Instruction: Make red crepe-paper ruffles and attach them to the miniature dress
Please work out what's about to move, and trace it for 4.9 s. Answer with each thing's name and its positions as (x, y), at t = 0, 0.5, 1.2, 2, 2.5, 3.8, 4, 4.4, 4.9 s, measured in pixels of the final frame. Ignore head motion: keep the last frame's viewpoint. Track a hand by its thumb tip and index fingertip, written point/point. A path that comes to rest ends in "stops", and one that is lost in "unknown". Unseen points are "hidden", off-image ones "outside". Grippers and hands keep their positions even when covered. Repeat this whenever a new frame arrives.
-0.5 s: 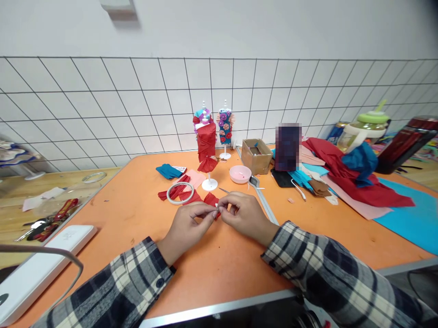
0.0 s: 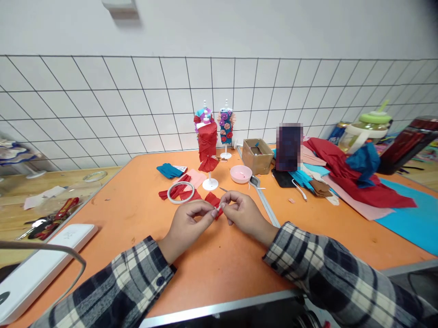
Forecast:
short strip of double-sided tape: (218, 207) (218, 202) (220, 201) (220, 204) (215, 202) (213, 201) (211, 201) (211, 201) (215, 203)
left hand: (218, 211)/(218, 217) (213, 204)/(211, 211) (212, 202)/(210, 208) (214, 203)/(214, 206) (209, 201)/(211, 205) (205, 200)/(204, 203) (205, 200)/(202, 202) (205, 201)/(202, 201) (203, 207)/(205, 198)
right hand: (222, 207)/(223, 207) (228, 197)/(228, 199) (229, 197)/(229, 199) (264, 151)/(263, 150) (269, 157)/(263, 150) (240, 175)/(235, 167) (214, 213)/(210, 199) (219, 203)/(212, 200) (229, 199)/(228, 204)

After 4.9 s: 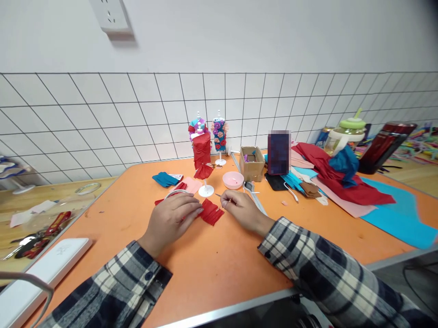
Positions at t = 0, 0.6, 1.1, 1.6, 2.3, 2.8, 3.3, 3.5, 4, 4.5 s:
short strip of double-sided tape: (211, 209) (216, 212) (211, 219) (216, 214) (254, 194) (255, 193) (255, 185) (254, 190) (255, 196) (255, 196)
left hand: (199, 214)/(202, 205) (211, 219)/(214, 219) (215, 221)/(217, 225) (212, 219)/(213, 219) (217, 225)/(220, 226) (218, 229)/(222, 230) (219, 231)/(224, 233) (219, 232)/(224, 234) (219, 233)/(224, 234) (258, 235)/(249, 226)
right hand: (225, 204)/(224, 209) (220, 208)/(221, 215) (214, 220)/(210, 220) (220, 208)/(216, 211) (257, 201)/(258, 200) (258, 199)/(259, 201) (259, 189)/(258, 189) (258, 193)/(257, 194) (260, 199)/(256, 198) (258, 197)/(257, 199)

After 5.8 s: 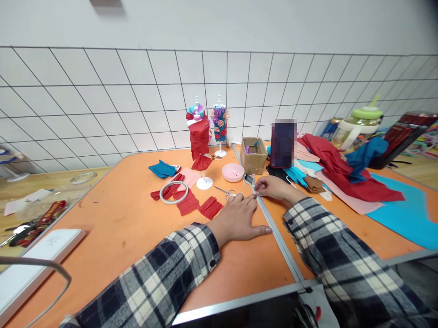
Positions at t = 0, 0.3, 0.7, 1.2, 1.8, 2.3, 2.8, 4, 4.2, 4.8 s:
short strip of double-sided tape: (255, 192) (255, 192) (255, 191) (256, 189) (256, 187) (253, 190) (253, 186) (255, 187) (256, 187) (252, 182)
left hand: (274, 233)/(257, 210) (272, 233)/(255, 212) (271, 231)/(256, 212) (271, 230)/(256, 211) (271, 231)/(255, 212) (270, 232)/(255, 211) (266, 227)/(253, 211) stops
right hand: (257, 194)/(256, 191) (257, 194)/(256, 191) (256, 196)/(257, 192) (260, 193)/(260, 191) (259, 191)/(259, 189) (256, 189)/(255, 190) (255, 190)/(256, 188) (255, 193)/(261, 192) (256, 192)/(262, 192) (255, 185)/(255, 187)

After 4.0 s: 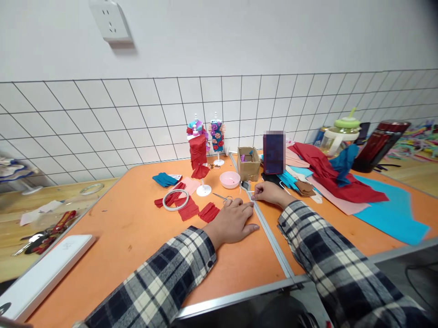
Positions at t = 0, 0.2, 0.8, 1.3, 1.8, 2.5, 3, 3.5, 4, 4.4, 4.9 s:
red crepe-paper piece: (209, 212) (209, 212) (209, 212) (209, 212) (208, 214) (208, 222) (211, 211) stops
left hand: (260, 229)/(251, 218) (260, 229)/(251, 219) (260, 230)/(251, 219) (259, 229)/(250, 217) (203, 216)/(205, 218) (196, 202)/(198, 204) (212, 226)/(211, 223) (215, 228)/(214, 223) (214, 228)/(212, 224) (214, 229)/(211, 221) (213, 221)/(214, 215)
right hand: (252, 199)/(257, 198) (252, 198)/(258, 197) (251, 191)/(251, 193) (250, 193)/(252, 196) (215, 215)/(215, 216) (217, 233)/(215, 235) (221, 224)/(221, 225) (221, 222)/(220, 223) (219, 223)/(218, 223) (219, 223)/(218, 222) (220, 219)/(219, 217)

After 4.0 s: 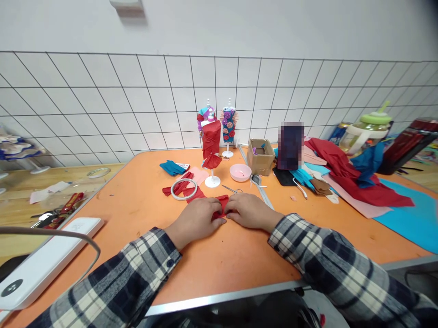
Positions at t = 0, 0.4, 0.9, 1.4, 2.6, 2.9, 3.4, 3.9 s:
left hand: (224, 220)/(221, 216) (224, 221)/(220, 213) (222, 213)/(223, 207) (225, 217)/(223, 217) (220, 214)/(223, 218) stops

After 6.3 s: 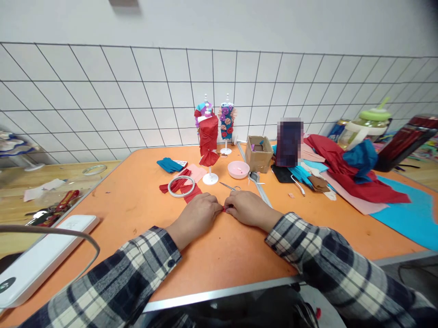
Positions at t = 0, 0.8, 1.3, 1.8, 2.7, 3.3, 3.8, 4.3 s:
red crepe-paper piece: (224, 209) (225, 210) (226, 210) (217, 208) (218, 194) (218, 202) (220, 204) (222, 203)
left hand: (222, 209)/(223, 214) (222, 210)/(224, 213) (222, 209)/(223, 209) (217, 199)/(214, 205) unknown
right hand: (228, 209)/(227, 210) (232, 209)/(229, 210) (232, 208)/(232, 208) (231, 203)/(230, 205) (229, 197)/(230, 198) (225, 202)/(226, 203) (224, 203)/(224, 204) (227, 201)/(223, 202)

